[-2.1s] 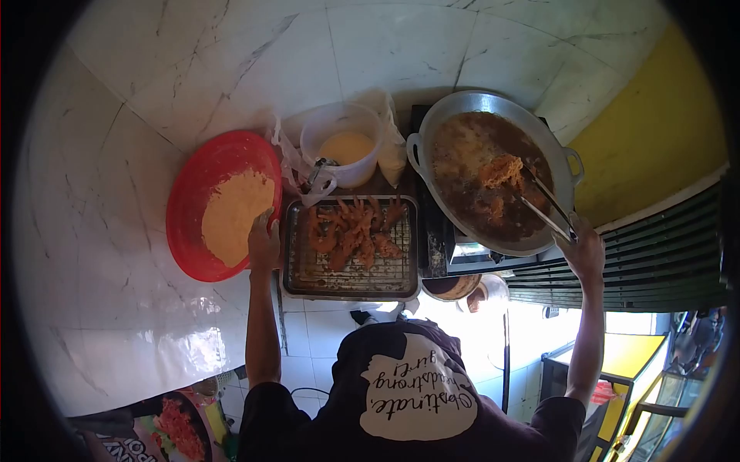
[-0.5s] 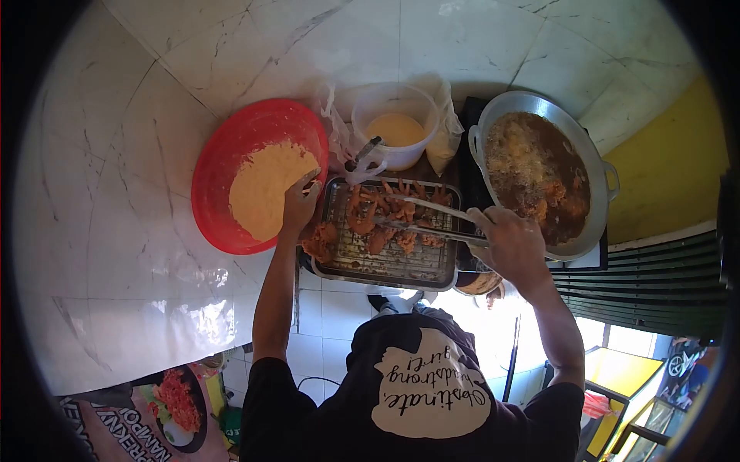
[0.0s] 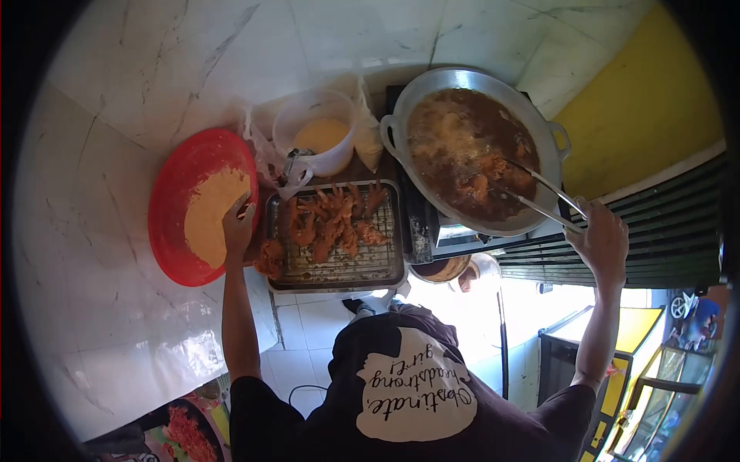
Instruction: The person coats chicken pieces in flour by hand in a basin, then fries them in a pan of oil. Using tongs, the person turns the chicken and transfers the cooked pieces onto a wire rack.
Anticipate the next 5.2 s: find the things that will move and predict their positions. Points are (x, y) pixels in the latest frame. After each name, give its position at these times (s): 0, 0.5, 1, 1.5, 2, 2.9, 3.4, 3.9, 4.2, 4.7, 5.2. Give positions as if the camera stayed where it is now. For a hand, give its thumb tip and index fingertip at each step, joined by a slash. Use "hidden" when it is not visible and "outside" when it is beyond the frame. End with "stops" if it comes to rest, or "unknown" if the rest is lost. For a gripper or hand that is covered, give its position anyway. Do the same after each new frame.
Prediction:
metal tongs: (548, 201) (545, 198) (529, 173) (542, 167) (553, 165) (564, 169) (559, 169) (555, 172) (551, 175) (546, 176) (462, 192)
large fried chicken piece: (494, 167) (494, 167) (489, 148) (495, 137) (508, 122) (511, 123) (505, 130) (505, 137) (501, 143) (495, 142) (381, 161)
left hand: (252, 205)/(249, 192) (252, 205)/(249, 193) (253, 206)/(249, 192) (253, 206)/(249, 193) (252, 206)/(248, 193) (252, 206)/(248, 194) (252, 206)/(249, 193) (252, 206)/(249, 194) (252, 206)/(248, 193) (250, 206)/(244, 192) (219, 226)/(217, 214)
right hand: (573, 233)/(583, 201) (577, 223)/(578, 202) (552, 198)/(552, 172) (563, 195)/(567, 171) (570, 200)/(578, 184) (586, 197)/(594, 176) (581, 199)/(591, 178) (580, 205)/(589, 184) (576, 208)/(585, 187) (572, 210)/(581, 190) (508, 222)/(515, 199)

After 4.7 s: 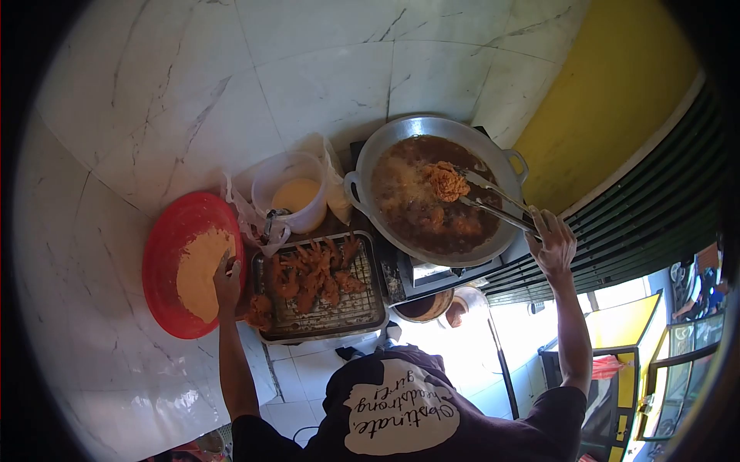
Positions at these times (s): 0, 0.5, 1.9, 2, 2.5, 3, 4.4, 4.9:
metal tongs: (499, 202) (415, 233) (330, 311) (332, 310) (414, 250) (517, 224) (509, 218) (520, 219)
large fried chicken piece: (446, 181) (346, 215) (286, 314) stops
chunky fried chicken piece: (466, 226) (466, 226) (466, 226) (466, 226) (466, 226) (466, 226) (464, 195) (471, 188)
left hand: (236, 263)/(230, 251) (210, 282)/(207, 271) (214, 281)/(216, 275) (214, 281)/(216, 275) (215, 280)/(217, 277) stops
right hand: (531, 227)/(535, 208) (462, 251)/(462, 230) (367, 320)/(353, 303) (370, 320)/(356, 303) (461, 273)/(459, 247) (551, 233)/(548, 219) (535, 243)/(538, 232) (547, 247)/(547, 253)

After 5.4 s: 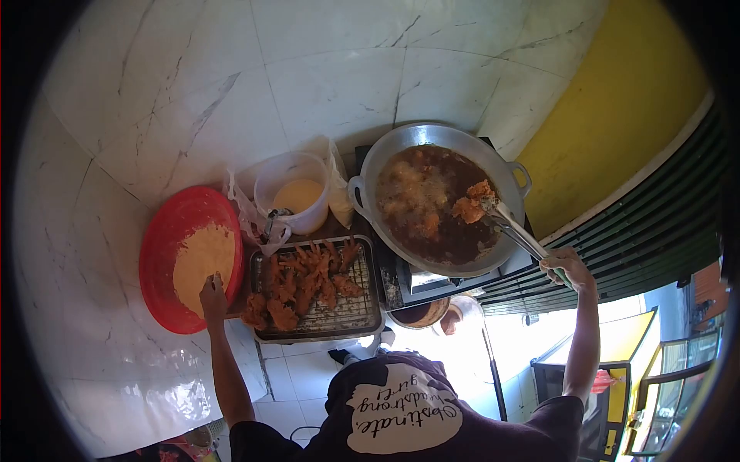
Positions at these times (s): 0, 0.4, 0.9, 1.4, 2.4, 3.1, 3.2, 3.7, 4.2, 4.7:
metal tongs: (520, 234) (524, 232) (523, 233) (519, 236) (357, 308) (339, 332) (338, 327) (447, 237) (489, 187) (463, 177)
chunky fried chicken piece: (473, 203) (477, 195) (477, 195) (474, 198) (311, 275) (309, 307) stops
right hand: (544, 263)/(545, 269) (548, 260)/(547, 267) (547, 261)/(545, 267) (543, 263)/(542, 271) (390, 341)/(388, 330) (358, 352)/(372, 358) (358, 348)/(375, 357) (473, 280)/(484, 266) (506, 209)/(520, 194) (473, 197)/(486, 188)

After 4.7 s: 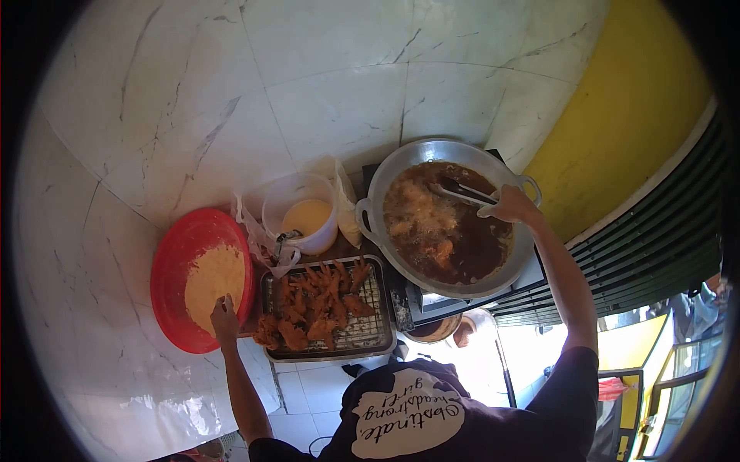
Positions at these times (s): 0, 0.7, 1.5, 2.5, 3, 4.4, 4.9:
metal tongs: (472, 195) (483, 202) (509, 213) (522, 221) (523, 226) (512, 223) (507, 221)
fried chicken drumstick: (447, 184) (445, 184) (467, 186) (471, 190) (473, 196) (466, 197) (466, 188)
left hand: (227, 296)/(227, 299) (227, 296)/(228, 300) (322, 289)/(316, 281) (464, 297)/(471, 302) (470, 297)/(470, 300) (248, 279)/(253, 280) (225, 300)/(222, 300)
right hand: (482, 216)/(495, 206) (501, 224)/(508, 206) (531, 240)/(538, 214) (540, 250)/(548, 225) (540, 253)/(549, 232) (537, 253)/(541, 225) (531, 247)/(536, 221)

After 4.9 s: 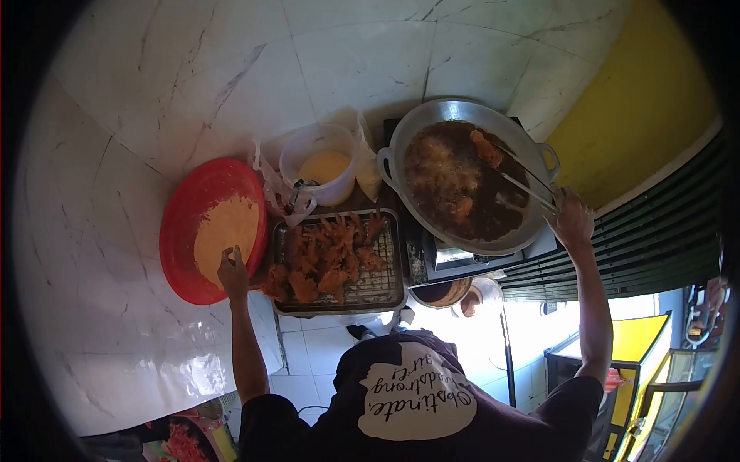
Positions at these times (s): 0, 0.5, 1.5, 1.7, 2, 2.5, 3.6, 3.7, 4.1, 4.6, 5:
metal tongs: (527, 182) (519, 178) (373, 284) (375, 278) (389, 258) (529, 214) (526, 198) (528, 196) (554, 183) stops
fried chicken drumstick: (487, 149) (475, 137) (357, 293) (361, 289) stops
jagged fried chicken piece: (461, 209) (461, 209) (461, 209) (461, 209) (461, 209) (461, 209) (469, 184) (472, 178) (497, 146) (501, 146) (503, 144)
right hand: (549, 212)/(556, 186) (539, 200)/(551, 181) (401, 268)/(401, 265) (395, 269)/(398, 269) (431, 261)/(420, 237) (559, 234)/(559, 204) (560, 219)/(561, 201) (563, 218)/(565, 199) (577, 211)/(583, 190) stops

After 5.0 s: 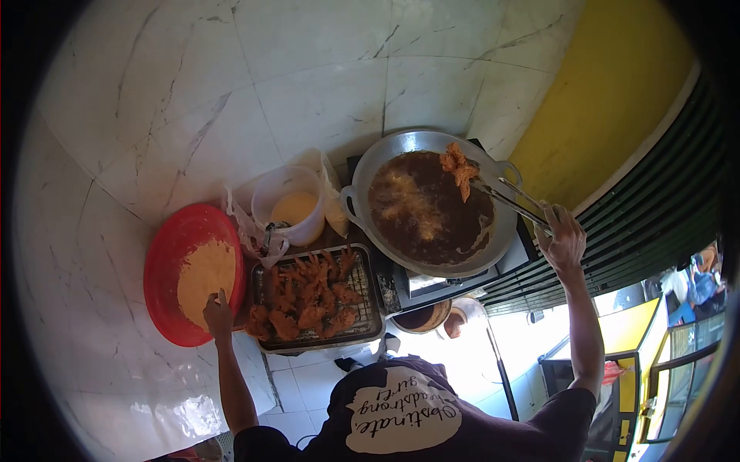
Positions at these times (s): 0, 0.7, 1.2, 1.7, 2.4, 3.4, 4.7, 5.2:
metal tongs: (516, 200) (510, 204) (497, 213) (488, 219) (481, 219) (336, 290) (333, 299) (343, 302)
jagged fried chicken piece: (459, 170) (452, 178) (443, 191) (434, 202) (425, 197) (289, 287) (294, 291) (294, 291)
right hand: (543, 224)/(547, 202) (537, 226)/(541, 206) (530, 237)/(533, 215) (521, 245)/(521, 223) (512, 247)/(515, 225) (378, 303)/(366, 282) (347, 322)/(374, 299) (369, 344)/(374, 329)

